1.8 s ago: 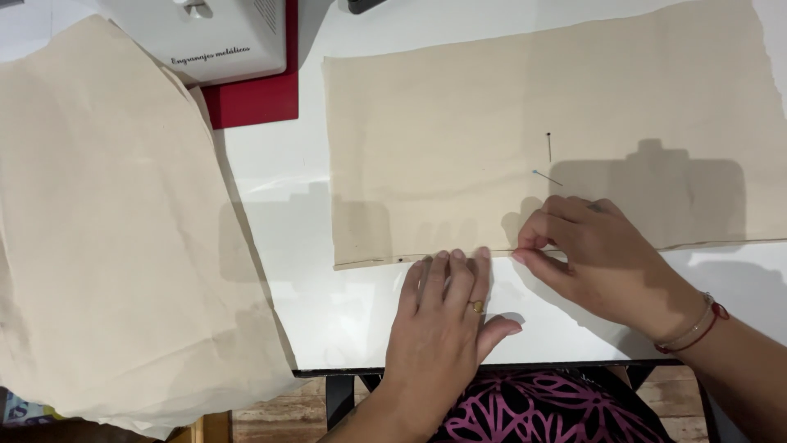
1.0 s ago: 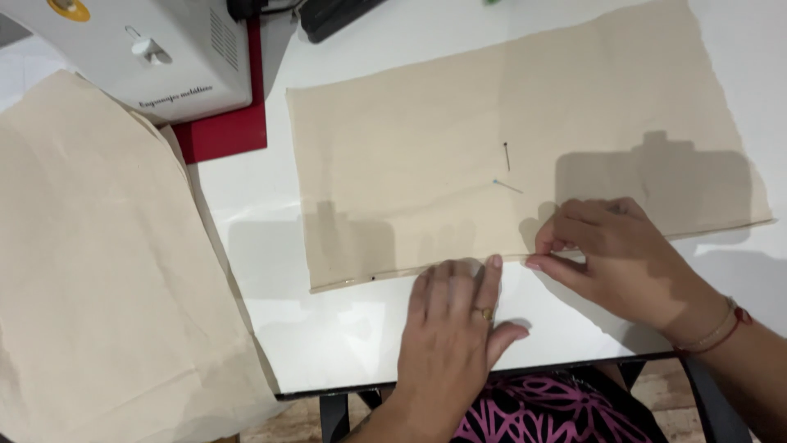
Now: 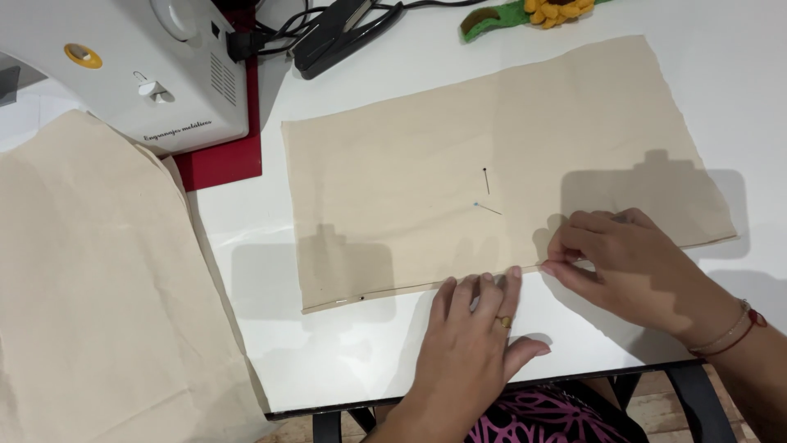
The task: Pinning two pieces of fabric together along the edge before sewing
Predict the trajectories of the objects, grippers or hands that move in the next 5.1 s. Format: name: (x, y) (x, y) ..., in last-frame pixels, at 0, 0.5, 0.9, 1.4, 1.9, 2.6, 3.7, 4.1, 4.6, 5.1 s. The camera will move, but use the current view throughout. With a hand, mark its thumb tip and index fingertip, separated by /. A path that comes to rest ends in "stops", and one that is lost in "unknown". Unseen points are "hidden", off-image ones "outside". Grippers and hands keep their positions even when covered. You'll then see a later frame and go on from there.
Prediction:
beige fabric rectangle: (494, 180) (490, 177) (490, 177) (490, 177) (490, 177) (490, 176) (487, 184) (490, 187) (468, 179) (450, 184)
blue-headed pin: (487, 208) (487, 208) (507, 215) (528, 222) (527, 242) (526, 268) (518, 264) (515, 265) (491, 270) (439, 283)
left hand: (552, 346)/(514, 269) (558, 337)/(524, 265) (560, 333)/(523, 264) (556, 330)/(523, 264) (555, 326)/(525, 262) (530, 334)/(503, 275) (536, 345)/(508, 309) (536, 352)/(508, 307) (495, 335)/(474, 293) (519, 338)/(497, 287)
right hand: (552, 265)/(562, 268) (484, 211)/(489, 198) (490, 212)/(475, 203) (545, 221)/(538, 217) (554, 275)/(541, 264) (556, 268)/(538, 260) (538, 256)/(527, 260) (528, 266)/(522, 262) (531, 294)/(504, 271) (493, 247)/(496, 254)

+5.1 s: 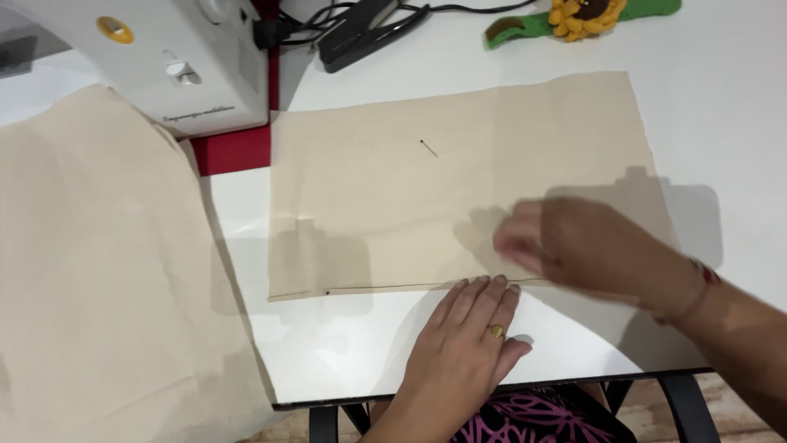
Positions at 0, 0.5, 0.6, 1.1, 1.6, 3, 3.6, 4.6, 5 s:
beige fabric rectangle: (467, 188) (469, 186) (468, 186) (469, 186) (477, 186) (493, 189) (491, 188) (458, 193) (458, 193)
left hand: (531, 343)/(511, 292) (546, 344)/(513, 281) (551, 343)/(513, 277) (560, 340)/(521, 272) (591, 352)/(537, 271) (641, 343)/(606, 265) (655, 341)/(627, 263) (687, 345)/(647, 259) (683, 329)/(642, 283)
right hand: (508, 252)/(510, 259) (535, 277)/(540, 272) (537, 273)/(539, 270) (540, 274)/(552, 272) (565, 271)/(575, 270) (629, 265)/(637, 268) (654, 266)/(656, 265) (626, 190)/(627, 192) (414, 151)/(425, 146)

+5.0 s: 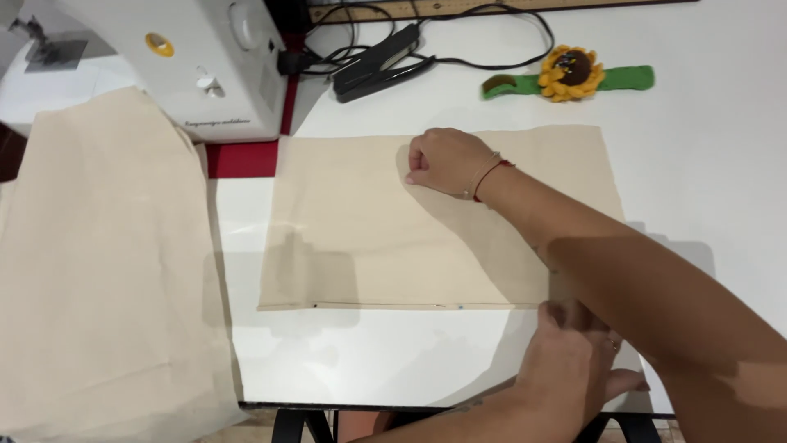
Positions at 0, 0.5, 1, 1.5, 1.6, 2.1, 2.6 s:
black-headed pin: (409, 180) (509, 221) (590, 244) (634, 305) (631, 305) (615, 307) (610, 312)
left hand: (640, 376)/(607, 328) (647, 383)/(605, 320) (637, 378)/(606, 309) (640, 379)/(605, 311) (637, 379)/(598, 309) (628, 385)/(592, 307) (625, 387)/(594, 309)
right hand: (410, 177)/(420, 175) (507, 218)/(500, 212) (610, 244)/(603, 244) (660, 310)/(651, 306) (653, 308)/(642, 303) (651, 310)/(628, 304) (650, 303)/(615, 305)

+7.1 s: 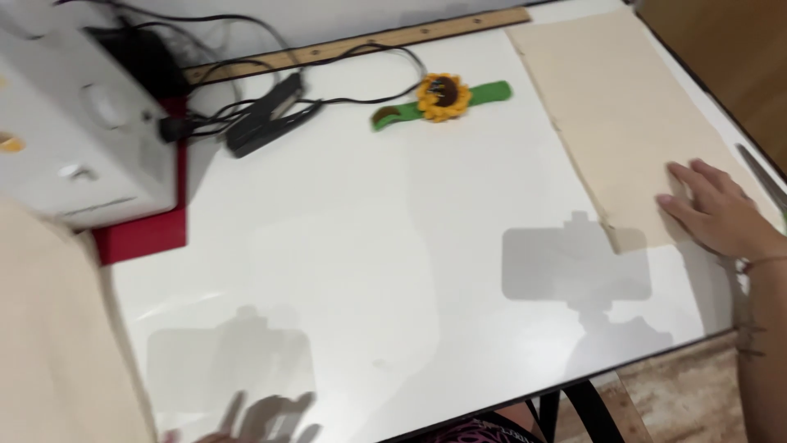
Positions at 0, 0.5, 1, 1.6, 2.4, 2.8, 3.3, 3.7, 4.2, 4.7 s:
beige fabric rectangle: (639, 129) hidden hidden hidden (564, 118) hidden hidden hidden hidden hidden
beige fabric rectangle: (55, 332) (55, 332) (26, 420) (248, 342) (428, 233) (415, 224) (416, 221) (417, 221) (407, 220) (397, 221)
left hand: outside/(285, 429) outside outside outside/(262, 419) (296, 384)/(289, 339) (265, 374)/(272, 345) (261, 377)/(266, 349) (267, 364)/(267, 354) (258, 362)/(253, 367) (255, 358)/(252, 367)

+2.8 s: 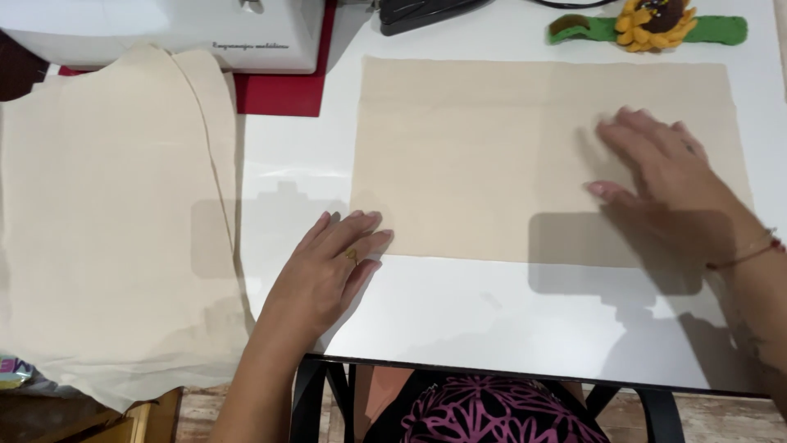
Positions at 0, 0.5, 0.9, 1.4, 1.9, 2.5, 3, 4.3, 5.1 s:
beige fabric rectangle: (547, 162) (553, 159) (554, 158) (543, 154) (532, 152) (528, 153) (531, 154) (552, 164) (562, 164)
left hand: (371, 261)/(385, 235) (363, 262)/(374, 238) (372, 252)/(371, 243) (364, 248)/(357, 251) (363, 242)/(357, 249) (390, 285)/(375, 250) (397, 285)/(367, 239) (445, 310)/(416, 248) (475, 314)/(449, 251)
right hand: (589, 191)/(588, 135) (436, 239)/(415, 248) (412, 255)/(412, 245) (400, 246)/(406, 248) (399, 244)/(411, 250) (397, 247)/(410, 249) (394, 243)/(408, 244) (453, 257)/(460, 254) (488, 255)/(494, 257)

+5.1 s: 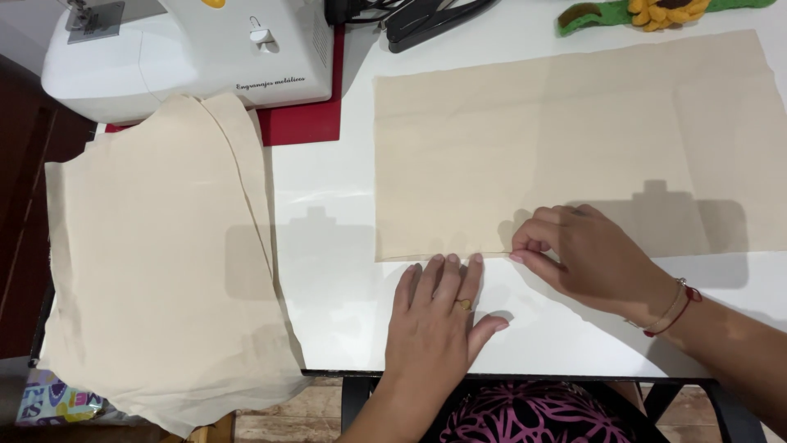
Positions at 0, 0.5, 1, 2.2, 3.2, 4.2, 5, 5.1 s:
left hand: (509, 317)/(475, 256) (529, 318)/(488, 253) (557, 318)/(513, 251) (614, 319)/(564, 242) (643, 315)/(607, 239) (684, 314)/(646, 237) (705, 315)/(673, 237) (710, 316)/(682, 236)
right hand: (515, 256)/(522, 257) (548, 253)/(550, 253) (557, 256)/(565, 255) (619, 246)/(621, 249) (643, 250)/(647, 247) (700, 239)/(697, 241) (717, 240)/(717, 238) (716, 243)/(719, 240)

